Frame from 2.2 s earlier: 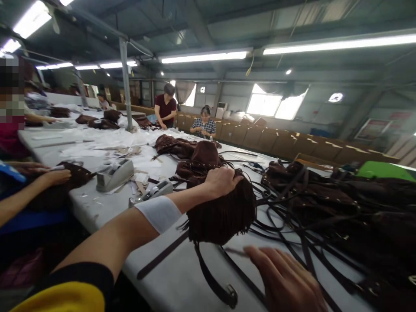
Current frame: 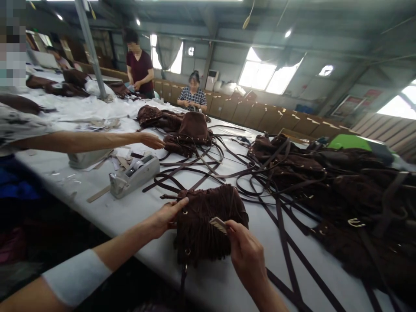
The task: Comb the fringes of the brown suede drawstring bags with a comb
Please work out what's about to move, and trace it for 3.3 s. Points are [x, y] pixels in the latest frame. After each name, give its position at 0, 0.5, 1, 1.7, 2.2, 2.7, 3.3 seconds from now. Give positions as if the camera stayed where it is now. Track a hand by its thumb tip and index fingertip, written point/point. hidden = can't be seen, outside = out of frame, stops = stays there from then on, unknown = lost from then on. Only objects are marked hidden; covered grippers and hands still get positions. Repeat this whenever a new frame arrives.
brown suede fringed drawstring bag: [211, 223] [222, 217] [210, 201] [204, 183] [207, 221] [204, 187] [200, 199]
small comb: [222, 227] [196, 228] [211, 270] [211, 271] [225, 223] [234, 289] [231, 208]
left hand: [189, 199]/[189, 207] [212, 187]/[210, 192] [204, 171]/[200, 173] [198, 164]/[193, 162] [200, 189]/[200, 189] [198, 171]/[194, 173] [215, 185]/[209, 175]
right hand: [231, 230]/[225, 225] [208, 229]/[198, 225] [214, 267]/[202, 257] [210, 270]/[204, 271] [220, 220]/[214, 222] [238, 276]/[226, 267] [239, 210]/[228, 202]

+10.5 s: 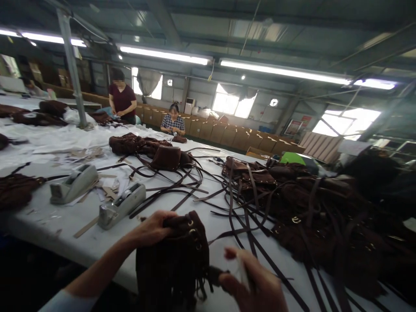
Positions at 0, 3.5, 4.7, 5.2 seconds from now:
brown suede fringed drawstring bag: [174, 262] [197, 212] hidden hidden
left hand: [180, 230]/[181, 224] [181, 181]/[188, 185] unknown

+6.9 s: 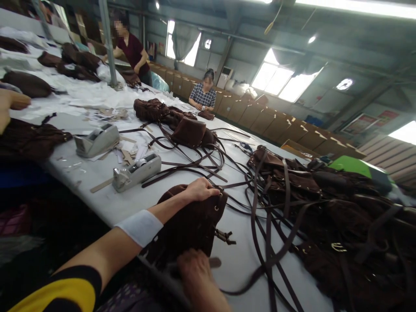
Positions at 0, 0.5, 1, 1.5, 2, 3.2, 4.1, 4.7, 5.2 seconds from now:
brown suede fringed drawstring bag: [190, 227] [189, 228] [190, 221] [190, 222] [190, 224] [184, 227] [198, 215] [210, 216] [221, 193]
small comb: [195, 265] [208, 223] [192, 277] [179, 285] [178, 282] [192, 276] [215, 229] [213, 223] [214, 273]
left hand: [219, 189]/[210, 196] [226, 193]/[217, 195] [221, 187]/[212, 189] [219, 185]/[212, 185] [216, 185]/[209, 188] [213, 189]/[207, 192] [193, 194]/[194, 195] [217, 187]/[217, 194] [210, 158]/[209, 163]
right hand: [185, 271]/[178, 268] [204, 222]/[195, 216] [191, 258]/[182, 256] [165, 279]/[166, 281] [168, 271]/[168, 276] [197, 275]/[194, 271] [217, 229]/[215, 224] [200, 215]/[194, 206] [207, 266]/[196, 261]

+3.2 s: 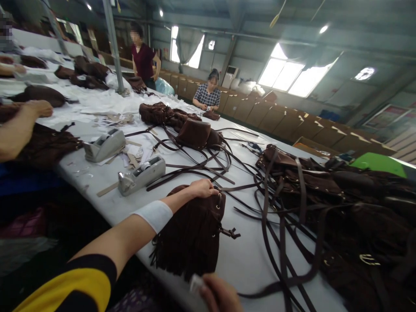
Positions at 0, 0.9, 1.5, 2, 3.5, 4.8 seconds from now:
brown suede fringed drawstring bag: [190, 232] [204, 219] [215, 221] [227, 196] [239, 190] [213, 224]
small comb: [198, 285] [222, 235] [218, 230] [222, 284] hidden [262, 271]
left hand: [219, 191]/[213, 195] [198, 197]/[199, 198] [223, 190]/[223, 198] [214, 159]/[213, 164] [235, 121]/[235, 129] [203, 203]/[208, 206]
right hand: [203, 285]/[200, 280] [224, 235]/[222, 230] [204, 220]/[197, 211] [215, 275]/[202, 269] [245, 216]/[242, 208] [263, 263]/[258, 258]

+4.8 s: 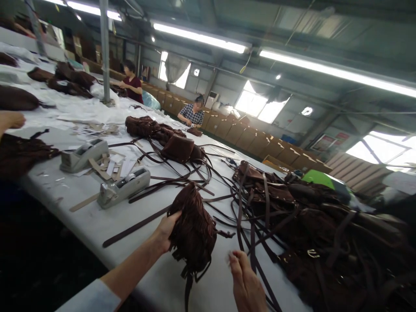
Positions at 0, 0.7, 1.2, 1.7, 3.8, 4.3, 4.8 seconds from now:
brown suede fringed drawstring bag: [193, 228] [195, 215] [197, 207] [191, 191] hidden [193, 200] [168, 230]
small comb: [231, 262] [191, 298] [202, 221] [195, 275] [221, 223] [218, 245] [215, 262]
right hand: [232, 254]/[228, 252] [185, 293]/[175, 294] [205, 219]/[198, 216] [202, 275]/[195, 268] [229, 236]/[224, 223] unknown

